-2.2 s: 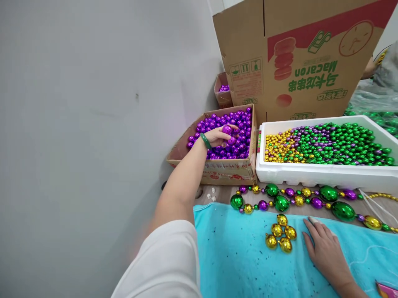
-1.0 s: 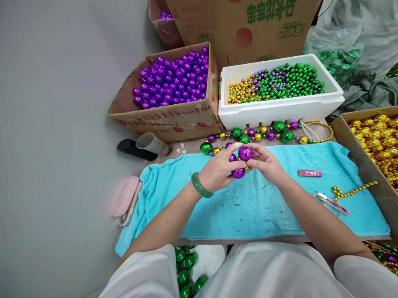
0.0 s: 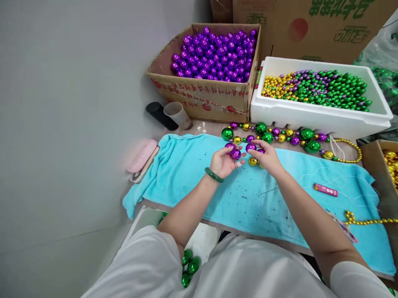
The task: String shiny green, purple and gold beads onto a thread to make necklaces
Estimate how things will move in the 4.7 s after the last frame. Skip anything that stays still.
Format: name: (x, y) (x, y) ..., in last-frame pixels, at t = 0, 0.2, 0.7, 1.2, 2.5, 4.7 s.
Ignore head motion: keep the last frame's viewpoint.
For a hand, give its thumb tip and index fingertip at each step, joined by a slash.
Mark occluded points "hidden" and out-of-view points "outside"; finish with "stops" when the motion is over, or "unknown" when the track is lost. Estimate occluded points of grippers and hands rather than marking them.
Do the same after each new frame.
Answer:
left hand: (236, 149)/(239, 147) (238, 157)/(238, 147) (241, 161)/(239, 145) (239, 161)/(238, 144) (256, 27)/(245, 37) (207, 266)/(201, 250)
right hand: (248, 150)/(249, 141) (244, 152)/(239, 144) (253, 152)/(248, 139) (289, 157)/(287, 156) (283, 161)/(281, 161) unknown

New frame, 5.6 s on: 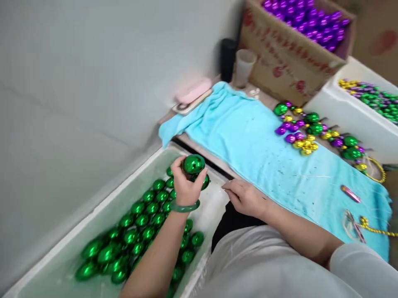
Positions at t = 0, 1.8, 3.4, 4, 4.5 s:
pair of large green beads: (196, 169) (270, 127) (270, 127) (270, 127) (267, 122)
pair of large green beads: hidden hidden (203, 216) (272, 154) (285, 145)
large green bead: hidden hidden hidden (297, 150) (307, 150)
left hand: (207, 170)/(188, 157) (204, 238)/(192, 223) (207, 222)/(204, 210) (275, 168)/(280, 152) (277, 155)/(275, 127)
right hand: (228, 192)/(221, 191) (272, 176)/(266, 169) (219, 205)/(215, 204) (294, 156)/(298, 141) (316, 163)/(321, 149)

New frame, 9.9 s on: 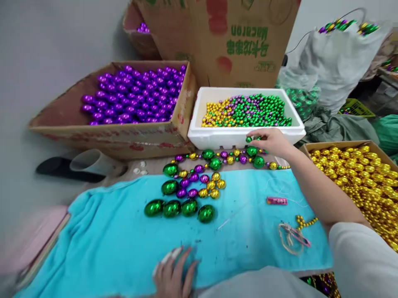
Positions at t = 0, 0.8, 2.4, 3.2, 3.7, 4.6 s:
handful of small green beads: (256, 138) (239, 206) (243, 191) stops
left hand: (190, 264)/(191, 251) (227, 202)/(227, 203) (266, 228)/(259, 222) (271, 236)/(261, 227) (253, 251)/(255, 246) (207, 258)/(202, 243)
right hand: (250, 143)/(246, 138) (235, 211)/(231, 206) (311, 252)/(310, 242) unknown

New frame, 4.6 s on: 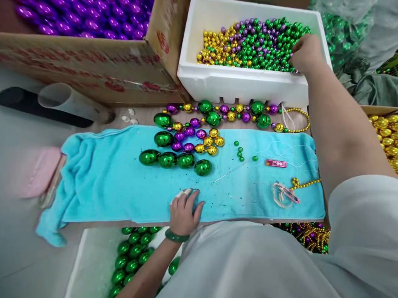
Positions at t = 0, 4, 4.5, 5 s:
handful of small purple beads: hidden hidden (268, 45) (260, 66)

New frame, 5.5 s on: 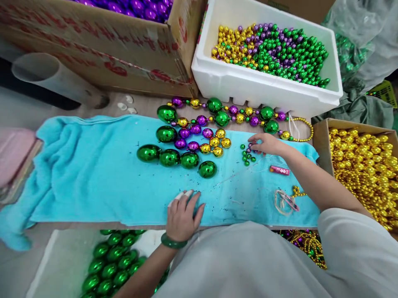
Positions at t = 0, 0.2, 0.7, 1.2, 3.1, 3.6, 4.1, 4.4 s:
handful of small gold beads: hidden hidden hidden hidden (240, 24) (255, 36) (253, 39) (240, 116)
right hand: (250, 148)/(247, 144) (256, 143)/(251, 141) (286, 58)/(282, 60) (268, 83)/(266, 78) (236, 8)/(234, 8) (250, 38)/(246, 25) (256, 28)/(248, 23) (233, 119)/(230, 113)

